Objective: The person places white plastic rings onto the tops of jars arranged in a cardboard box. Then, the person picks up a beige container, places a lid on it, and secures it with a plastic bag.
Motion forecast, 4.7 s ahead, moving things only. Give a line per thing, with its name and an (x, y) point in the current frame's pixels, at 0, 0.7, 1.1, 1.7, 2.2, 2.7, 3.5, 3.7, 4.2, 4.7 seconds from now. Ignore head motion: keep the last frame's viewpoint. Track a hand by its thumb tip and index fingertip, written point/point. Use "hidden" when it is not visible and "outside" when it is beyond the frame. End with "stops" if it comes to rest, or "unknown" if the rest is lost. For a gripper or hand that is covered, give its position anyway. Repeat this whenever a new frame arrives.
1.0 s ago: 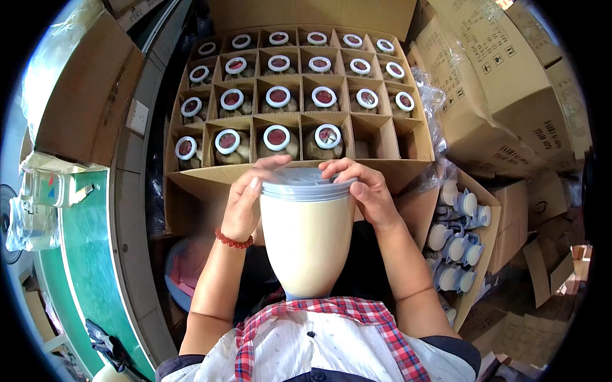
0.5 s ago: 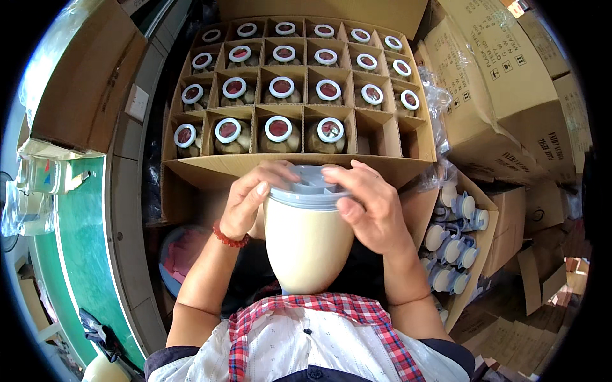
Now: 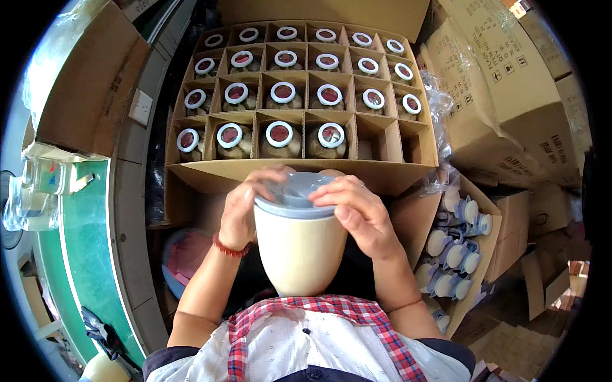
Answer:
beige container with grey-blue lid: (300, 237) (306, 245) (300, 248) (299, 249) (313, 248) (319, 250) (299, 231) (315, 226) (313, 220) (314, 235)
left hand: (255, 189)/(279, 201) (268, 181)/(284, 191) (273, 201)/(289, 205) (259, 198)/(280, 208) (309, 212)/(316, 210) (341, 215)/(343, 209) (249, 195)/(266, 205) (273, 191)/(289, 193) (250, 186)/(269, 196) (282, 219)/(299, 213)
right hand: (348, 204)/(328, 204) (356, 167)/(340, 162) (337, 170)/(318, 171) (352, 181)/(325, 175) (339, 159)/(310, 171) (330, 141)/(292, 161) (353, 180)/(329, 179) (338, 145)/(308, 164) (343, 168)/(322, 173) (316, 187)/(292, 175)

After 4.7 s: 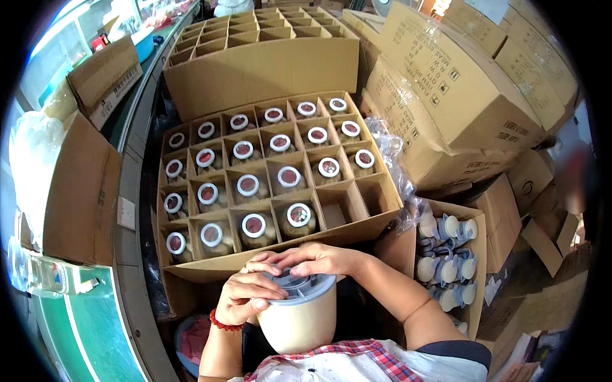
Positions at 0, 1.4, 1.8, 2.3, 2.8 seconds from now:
beige container with grey-blue lid: (297, 311) (309, 312) (316, 305) stops
clear plastic bag: hidden hidden (380, 138) (359, 169) (297, 216)
left hand: (271, 304)/(283, 297) (241, 308)/(253, 322) (228, 256)/(232, 249) (329, 186)/(324, 163) (238, 237)/(236, 232)
right hand: (293, 271)/(271, 265) (402, 192)/(404, 183) (385, 143)/(383, 143) (361, 208)/(353, 208) (361, 250)/(357, 252)

